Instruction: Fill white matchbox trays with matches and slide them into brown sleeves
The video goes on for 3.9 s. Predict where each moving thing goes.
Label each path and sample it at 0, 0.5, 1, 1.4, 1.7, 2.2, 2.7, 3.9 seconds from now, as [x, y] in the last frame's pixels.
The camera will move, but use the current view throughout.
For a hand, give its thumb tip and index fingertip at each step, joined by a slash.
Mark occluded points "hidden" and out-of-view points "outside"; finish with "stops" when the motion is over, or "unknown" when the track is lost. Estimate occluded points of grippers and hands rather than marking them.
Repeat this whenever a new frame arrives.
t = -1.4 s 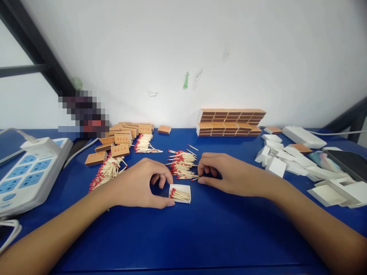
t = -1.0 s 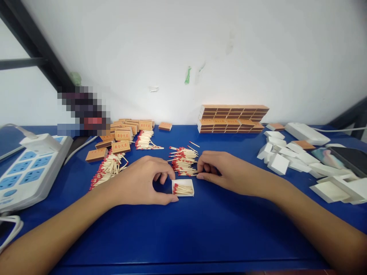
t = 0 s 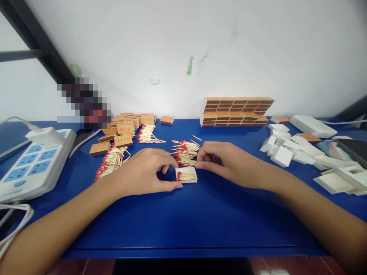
white matchbox tray with matches: [186, 175] [185, 176] [185, 177] [186, 178] [185, 182] [185, 176] [185, 178] [184, 180]
red-tipped match: hidden [199, 167] [192, 168] [186, 175] hidden hidden hidden hidden
left hand: [181, 185]/[175, 175] [180, 185]/[174, 174] [179, 186]/[174, 177] [180, 186]/[175, 176] [178, 192]/[174, 181] [180, 186]/[174, 176] [178, 189]/[173, 177] [178, 191]/[173, 179]
right hand: [196, 165]/[203, 168] [203, 161]/[208, 164] [201, 166]/[208, 169] [192, 172]/[198, 175] [194, 167]/[195, 170] [193, 167]/[199, 171] [201, 163]/[207, 167] [195, 167]/[199, 171]

